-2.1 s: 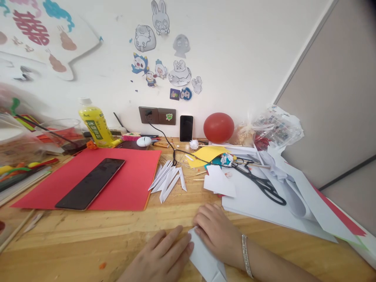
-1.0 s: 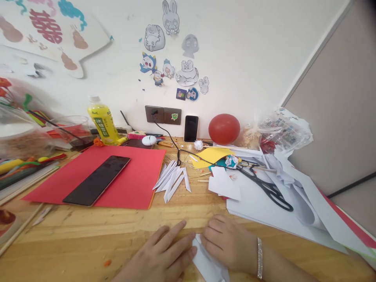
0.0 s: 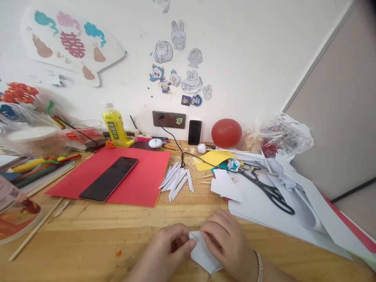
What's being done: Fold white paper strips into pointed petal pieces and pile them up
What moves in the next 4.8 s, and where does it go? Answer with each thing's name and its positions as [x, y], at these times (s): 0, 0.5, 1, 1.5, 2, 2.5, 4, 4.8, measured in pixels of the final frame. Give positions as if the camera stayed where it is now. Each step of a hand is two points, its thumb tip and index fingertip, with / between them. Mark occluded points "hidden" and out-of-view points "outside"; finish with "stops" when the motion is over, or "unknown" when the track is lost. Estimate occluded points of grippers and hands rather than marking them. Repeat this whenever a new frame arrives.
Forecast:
white folded paper petal: [203, 252] [206, 263] [206, 267] [209, 267] [207, 268] [203, 269] stops
left hand: [193, 243]/[188, 248] [192, 244]/[186, 257] [193, 242]/[182, 258] [193, 249]/[185, 261] [194, 245]/[183, 262] [192, 245]/[182, 264] [192, 247]/[178, 258] [193, 242]/[185, 257]
right hand: [206, 230]/[203, 239] [194, 239]/[202, 254] [194, 242]/[202, 258] [190, 249]/[201, 257] [193, 252]/[200, 257] [193, 250]/[203, 260] [193, 247]/[203, 258] [194, 257]/[205, 257]

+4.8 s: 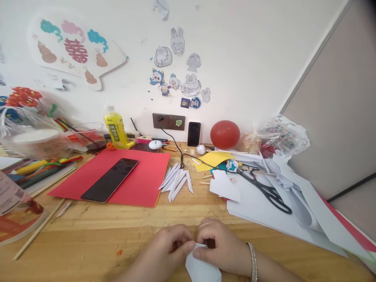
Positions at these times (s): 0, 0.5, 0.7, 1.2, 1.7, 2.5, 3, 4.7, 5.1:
white folded paper petal: [201, 266] [191, 241] [186, 232] [185, 227] [187, 228] [187, 226] [186, 225] [193, 240] [188, 232]
left hand: [192, 241]/[184, 256] [168, 247]/[178, 254] [162, 249]/[184, 248] [173, 242]/[171, 250] [176, 233]/[172, 248] [173, 228]/[175, 243] [170, 227]/[173, 236] [186, 247]/[201, 244] [181, 243]/[180, 234]
right hand: [193, 256]/[203, 256] [198, 276]/[210, 261] [198, 258]/[203, 248] [200, 230]/[194, 228] [197, 228]/[202, 234] [200, 227]/[202, 235] [199, 225]/[202, 230] [203, 226]/[192, 228] [197, 235]/[199, 236]

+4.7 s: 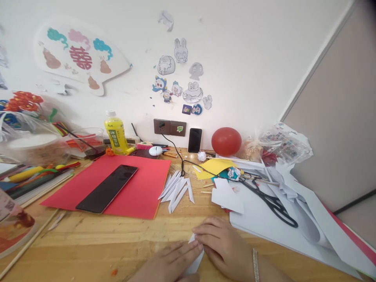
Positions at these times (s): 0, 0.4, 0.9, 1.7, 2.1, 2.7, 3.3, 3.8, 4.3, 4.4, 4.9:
white folded paper petal: [195, 257] [190, 247] [190, 244] [189, 240] [190, 238] [191, 238] [190, 245] [190, 244] [192, 245] [192, 245] [192, 248]
left hand: [187, 265]/[204, 261] [181, 260]/[180, 249] [172, 252]/[177, 260] [172, 243]/[174, 253] [180, 255]/[191, 249] [173, 258]/[181, 250] [178, 246]/[180, 260] [174, 235]/[173, 249] [177, 247]/[180, 246] [178, 248]/[183, 246] [179, 248]/[180, 258]
right hand: [205, 241]/[194, 243] [199, 251]/[201, 252] [203, 243]/[202, 248] [204, 238]/[205, 244] [205, 238]/[203, 239] [207, 238]/[202, 235] [200, 239]/[199, 249] [202, 234]/[205, 242] [196, 249]/[201, 242] [197, 250]/[201, 244] [198, 250]/[201, 254]

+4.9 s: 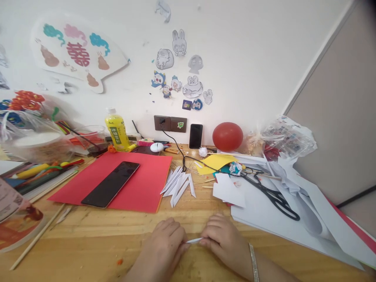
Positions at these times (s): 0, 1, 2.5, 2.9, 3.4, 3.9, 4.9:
white folded paper petal: [194, 240] [197, 250] [196, 246] [196, 248] [196, 239] [195, 237] [195, 242]
left hand: [181, 240]/[183, 249] [189, 257]/[181, 271] [182, 245]/[178, 261] [189, 246]/[181, 259] [180, 239]/[187, 236] [183, 239]/[182, 243] [180, 244]/[188, 237]
right hand: [200, 242]/[202, 246] [202, 251]/[199, 250] [205, 245]/[201, 250] [204, 248]/[198, 250] [209, 242]/[213, 261] [207, 240]/[217, 263] [205, 240]/[219, 263]

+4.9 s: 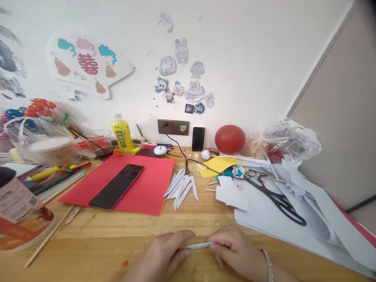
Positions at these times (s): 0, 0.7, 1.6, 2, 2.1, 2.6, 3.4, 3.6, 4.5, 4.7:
white folded paper petal: [199, 245] [199, 239] [199, 243] [193, 225] [182, 211] [184, 196] [185, 189] [189, 190] stops
white rectangular paper strip: hidden hidden hidden hidden hidden hidden hidden [232, 197] [231, 195] [223, 199]
left hand: [183, 247]/[191, 240] [177, 242]/[182, 250] [186, 247]/[183, 254] [182, 229]/[176, 244] [180, 217]/[173, 232] [179, 214]/[171, 188] [168, 213]/[179, 196] [170, 216]/[184, 202] [174, 223]/[185, 217] [180, 227]/[185, 222]
right hand: [208, 243]/[222, 266] [210, 239]/[225, 266] [207, 243]/[222, 270] [208, 236]/[202, 224] [211, 223]/[205, 216] [212, 221]/[206, 215] [213, 226]/[204, 225] [215, 222]/[206, 223] [236, 197]/[231, 204] [234, 207]/[224, 204]

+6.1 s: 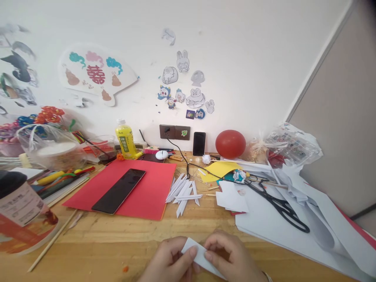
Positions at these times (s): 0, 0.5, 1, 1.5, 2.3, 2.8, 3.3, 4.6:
white rectangular paper strip: [203, 258] [202, 258] [202, 259] [202, 258] [204, 261] [177, 215] [202, 233] [198, 242]
left hand: [201, 246]/[197, 267] [202, 245]/[199, 266] [203, 246]/[198, 265] [200, 245]/[196, 265] [198, 254]/outside [172, 212]/[167, 235] [183, 226]/[187, 234] [186, 260]/[203, 243]
right hand: [204, 253]/[202, 256] [204, 254]/[203, 257] [204, 255]/[202, 256] [201, 259]/[200, 258] [199, 277]/outside [213, 235]/[213, 233] [207, 244]/[205, 230] [203, 271]/[195, 259]

